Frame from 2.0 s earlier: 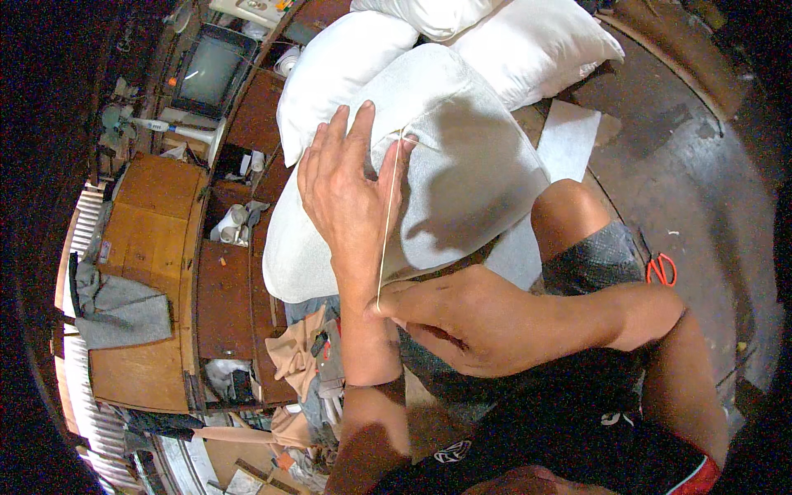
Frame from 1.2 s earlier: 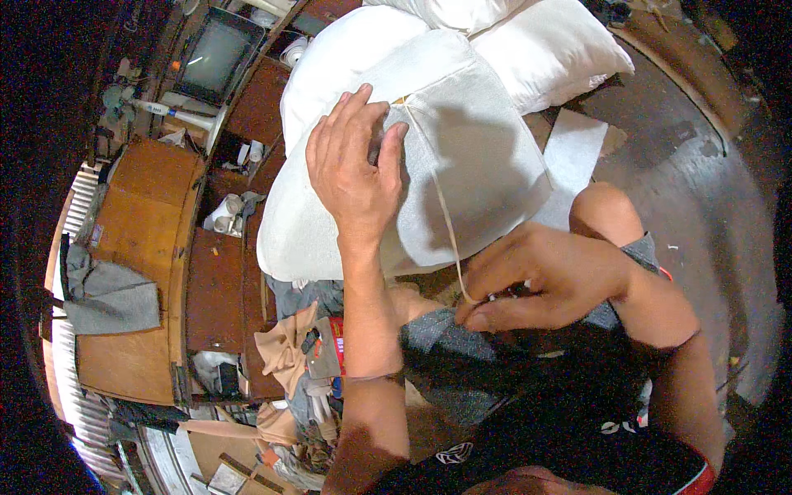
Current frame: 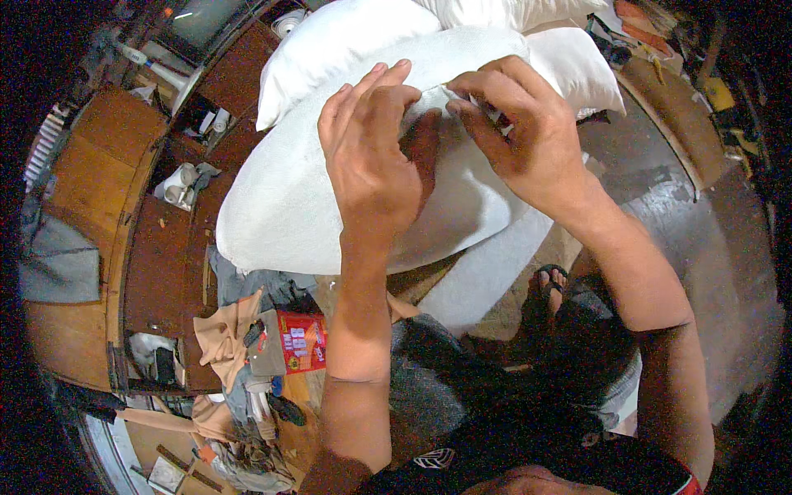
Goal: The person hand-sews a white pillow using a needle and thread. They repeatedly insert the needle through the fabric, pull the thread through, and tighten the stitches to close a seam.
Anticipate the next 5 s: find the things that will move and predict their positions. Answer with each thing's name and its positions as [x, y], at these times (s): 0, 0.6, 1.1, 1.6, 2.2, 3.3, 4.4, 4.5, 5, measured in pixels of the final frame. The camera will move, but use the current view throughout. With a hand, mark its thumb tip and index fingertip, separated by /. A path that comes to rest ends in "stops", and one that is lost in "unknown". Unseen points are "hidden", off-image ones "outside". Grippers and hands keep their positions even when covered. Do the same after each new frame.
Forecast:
needle with white thread: [450, 94] [452, 93] [449, 88] [485, 99] [462, 136] stops
left hand: [421, 118]/[411, 96] [428, 115]/[419, 93] [440, 115]/[430, 94] [444, 108]/[447, 87] [434, 98]/[437, 90] [409, 106]/[409, 92] [410, 110]/[420, 88] stops
right hand: [464, 113]/[461, 91] [474, 102]/[471, 94] [459, 84]/[456, 90] [502, 80]/[483, 70] [495, 92]/[480, 80] [549, 55]/[558, 39] [475, 109]/[478, 99] [463, 106]/[471, 97] [466, 108]/[469, 95]

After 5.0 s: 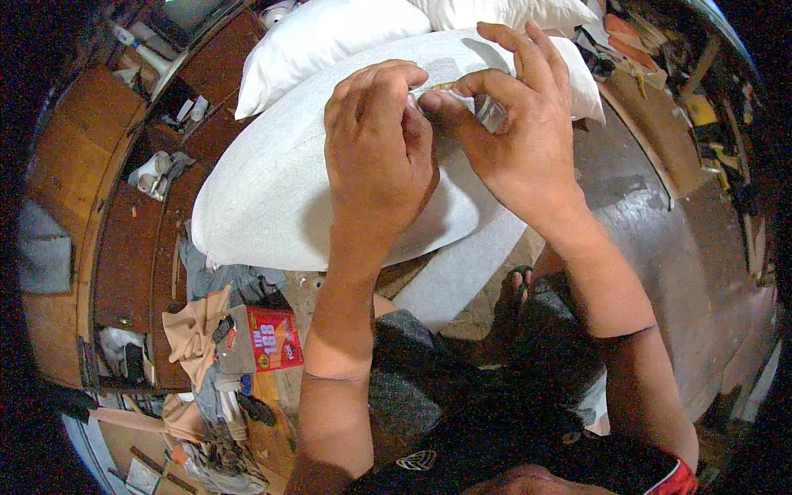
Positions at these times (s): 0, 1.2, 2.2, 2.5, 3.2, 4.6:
off-white fabric cushion: [369, 151] [375, 152] [379, 148] [388, 148] [398, 150] [446, 162]
left hand: [407, 98]/[417, 73] [415, 111]/[430, 77] [423, 102]/[428, 86] [429, 104]/[428, 91] [428, 115]/[429, 100] [392, 128]/[375, 120]
right hand: [461, 97]/[465, 84] [471, 93]/[466, 88] [483, 114]/[474, 87] [470, 110]/[468, 90] [483, 118]/[475, 93] [462, 142]/[463, 131]

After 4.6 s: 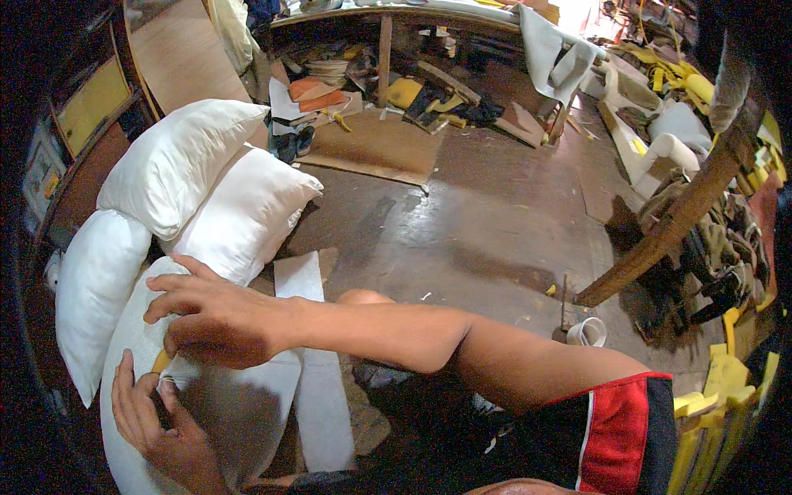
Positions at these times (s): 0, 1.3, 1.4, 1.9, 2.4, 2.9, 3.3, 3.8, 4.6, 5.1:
off-white fabric cushion: [198, 377] [194, 393] stops
right hand: [192, 358]/[184, 353] [188, 361]/[171, 347] [189, 361]/[172, 347] [190, 361]/[173, 346] [189, 358]/[176, 347] [188, 357]/[175, 344] [187, 360]/[175, 343] [190, 360]/[172, 339] [190, 360]/[175, 342] [192, 361]/[177, 345]

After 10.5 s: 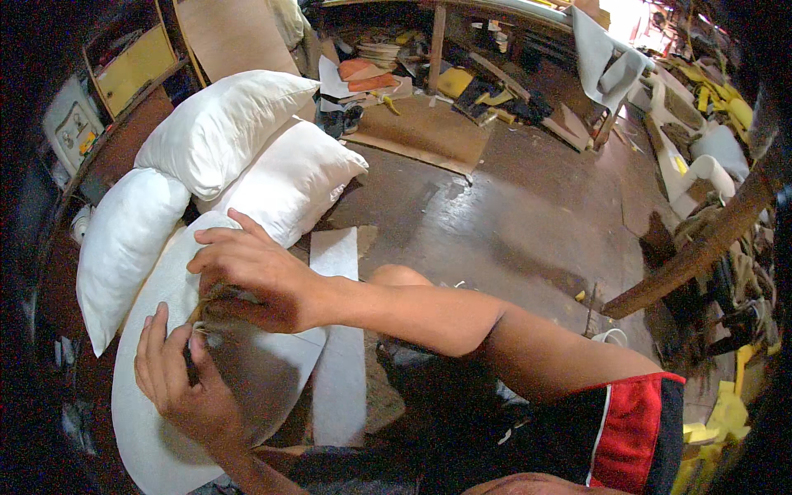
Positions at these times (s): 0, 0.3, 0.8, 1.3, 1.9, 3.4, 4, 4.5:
off-white fabric cushion: [213, 350] [218, 350] [219, 348] [218, 345] [186, 352] [184, 329] [182, 312] [180, 319]
needle with white thread: hidden hidden hidden hidden hidden [205, 286] [306, 226] [318, 228]
left hand: [187, 338]/[182, 333] [187, 341]/[183, 336] [188, 338]/[183, 333] [187, 336]/[181, 330] [176, 331]/[164, 322] [166, 297]/[158, 294] [132, 225]/[124, 222] [143, 239]/[133, 231]
right hand: [224, 312]/[213, 294] [225, 318]/[213, 296] [225, 318]/[212, 294] [223, 316]/[213, 291] [220, 293]/[193, 277] [238, 306]/[231, 301] [360, 231]/[354, 231] [398, 173]/[403, 194]

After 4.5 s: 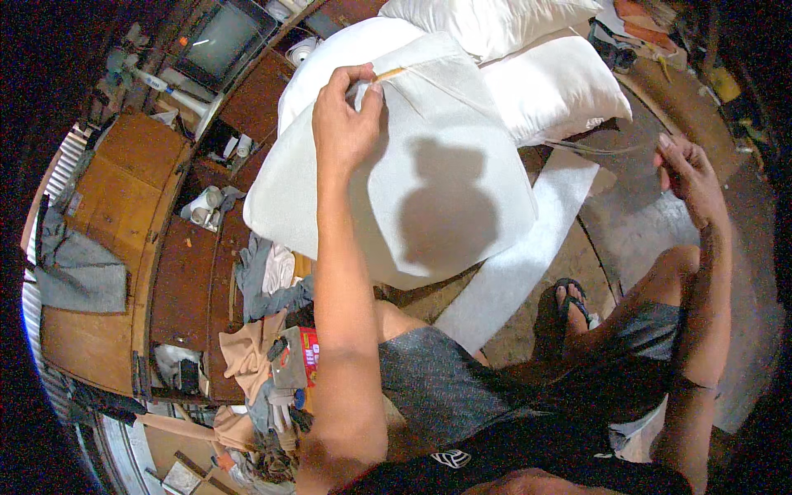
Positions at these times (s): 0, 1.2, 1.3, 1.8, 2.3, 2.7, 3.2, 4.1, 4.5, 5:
off-white fabric cushion: [396, 163] [416, 180] [414, 180] [414, 177] [412, 179] stops
needle with white thread: [569, 146] [471, 124] [474, 120] [460, 128] [460, 128] [462, 125] [458, 130] stops
left hand: [383, 81]/[372, 72] [427, 163]/[414, 156] [425, 162]/[413, 152] [425, 157]/[416, 151] [425, 158]/[415, 153] [427, 158]/[416, 152] [429, 163]/[420, 155] stops
right hand: [663, 140]/[658, 163] [493, 122]/[490, 107] [508, 117]/[505, 102] [486, 138]/[482, 124] [477, 141]/[477, 126] [480, 132]/[485, 122] [485, 130]/[484, 124] [476, 140]/[478, 121] stops

